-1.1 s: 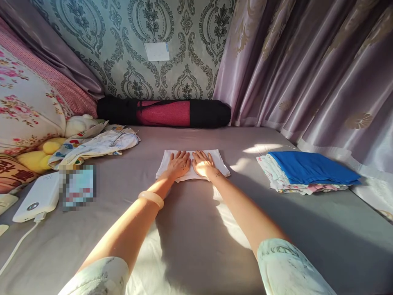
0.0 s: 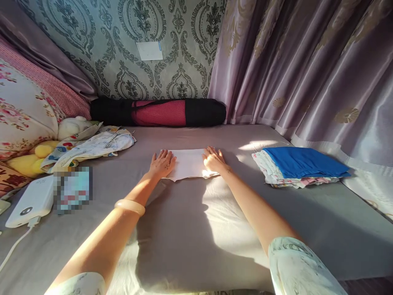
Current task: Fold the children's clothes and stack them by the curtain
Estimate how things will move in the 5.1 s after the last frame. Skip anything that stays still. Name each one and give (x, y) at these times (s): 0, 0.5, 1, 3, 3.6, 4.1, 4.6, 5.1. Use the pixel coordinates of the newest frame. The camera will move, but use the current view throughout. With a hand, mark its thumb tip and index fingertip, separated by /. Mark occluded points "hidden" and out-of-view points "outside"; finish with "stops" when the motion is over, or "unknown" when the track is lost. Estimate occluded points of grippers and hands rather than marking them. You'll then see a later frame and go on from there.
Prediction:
folded plain white garment: (189, 164) (189, 164) (189, 164) hidden (263, 155) (313, 157) (307, 157) (301, 160)
left hand: (174, 158)/(172, 154) (171, 160)/(169, 154) (187, 168)/(186, 160) unknown
right hand: (204, 156)/(204, 149) (205, 157)/(206, 151) (191, 166)/(190, 157) unknown

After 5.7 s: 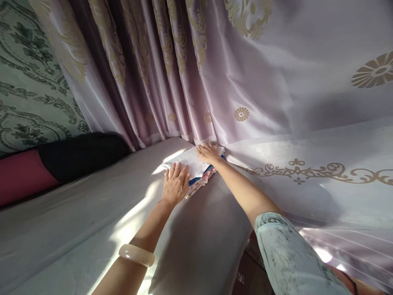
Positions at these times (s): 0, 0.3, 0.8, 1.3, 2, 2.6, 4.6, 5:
left hand: (187, 175)/(187, 167) (189, 180)/(190, 170) (190, 190)/(192, 176) (151, 218)/(151, 199) (47, 262)/(53, 252) outside unknown
right hand: (196, 148)/(198, 146) (196, 151)/(200, 148) (189, 154)/(190, 150) (174, 169)/(171, 165) (120, 212)/(120, 212) (47, 270)/(47, 259) (50, 269)/(53, 257) (47, 270)/(52, 255)

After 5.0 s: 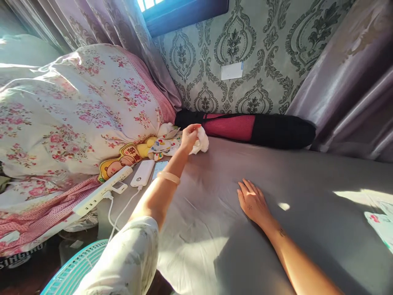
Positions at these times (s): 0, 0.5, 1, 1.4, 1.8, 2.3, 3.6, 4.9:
white baby shirt with blue trim: (199, 141) (240, 161) (255, 173) (263, 175) (279, 194) (282, 197) (280, 193) (286, 188)
left hand: (200, 129)/(201, 126) (245, 145)/(243, 136) (255, 159)/(253, 147) (241, 156)/(238, 152) (250, 162)/(246, 163) unknown
right hand: (240, 191)/(239, 183) (242, 182)/(242, 175) (259, 182)/(252, 182) (292, 171)/(280, 164) (297, 176)/(291, 173) (309, 174)/(306, 176) (309, 170)/(300, 168) (334, 166)/(323, 165)

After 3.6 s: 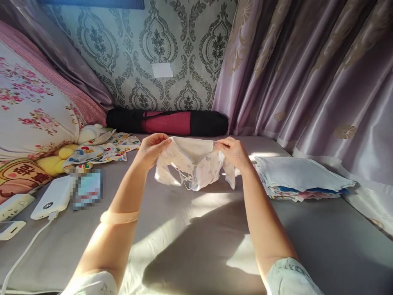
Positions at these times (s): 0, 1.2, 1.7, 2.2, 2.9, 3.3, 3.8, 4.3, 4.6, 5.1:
white baby shirt with blue trim: (194, 163) (190, 155) (195, 179) (195, 152) (194, 152) (192, 155) (189, 199) (189, 196) (190, 197) (191, 181)
left hand: (175, 141)/(170, 142) (167, 131)/(164, 128) (172, 131)/(168, 129) (174, 132)/(170, 129) (175, 124)/(171, 126) (164, 130)/(166, 130) (163, 147)/(160, 152) (174, 164)/(173, 167) (177, 164)/(175, 167) (178, 153)/(175, 154)
right hand: (215, 144)/(212, 144) (215, 136)/(215, 138) (216, 134)/(216, 135) (219, 132)/(217, 134) (214, 123)/(214, 128) (216, 129)/(214, 130) (206, 147)/(208, 153) (203, 164)/(202, 166) (200, 164)/(201, 166) (200, 154)/(200, 155)

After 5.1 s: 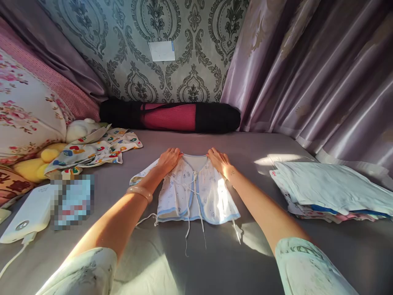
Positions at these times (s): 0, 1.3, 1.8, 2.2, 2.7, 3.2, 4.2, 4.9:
white baby shirt with blue trim: (196, 188) (195, 173) (195, 174) (195, 174) (195, 175) (196, 174) (194, 174) (199, 175)
left hand: (182, 155)/(178, 155) (205, 177)/(203, 177) (204, 184)/(203, 180) (205, 185)/(203, 179) (201, 185)/(206, 181) (201, 185)/(205, 181) (141, 164)/(136, 163) (142, 162)/(145, 159)
right hand: (207, 156)/(207, 156) (243, 170)/(245, 173) (243, 166)/(244, 165) (241, 164)/(245, 152) (248, 163)/(246, 154) (227, 162)/(228, 156) (193, 147)/(193, 146) (170, 161)/(173, 153)

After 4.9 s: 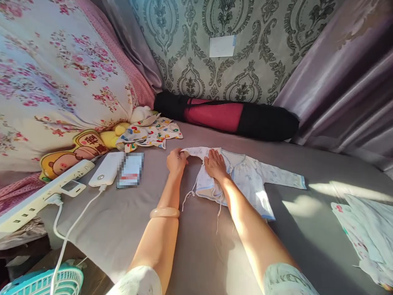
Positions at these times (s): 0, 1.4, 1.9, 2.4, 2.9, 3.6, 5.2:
white baby shirt with blue trim: (233, 180) (225, 177) (229, 182) (232, 180) (232, 181) (229, 180) (233, 183)
left hand: (182, 153)/(184, 151) (178, 150)/(178, 147) (218, 176)/(220, 175) (216, 193)/(219, 191) (222, 188)/(222, 190) (232, 204)/(233, 208) (199, 186)/(195, 181)
right hand: (206, 158)/(210, 151) (222, 154)/(220, 148) (233, 191)/(235, 194) (237, 198)/(233, 191) (237, 185)/(240, 183) (231, 181)/(232, 178) (265, 206)/(276, 212)

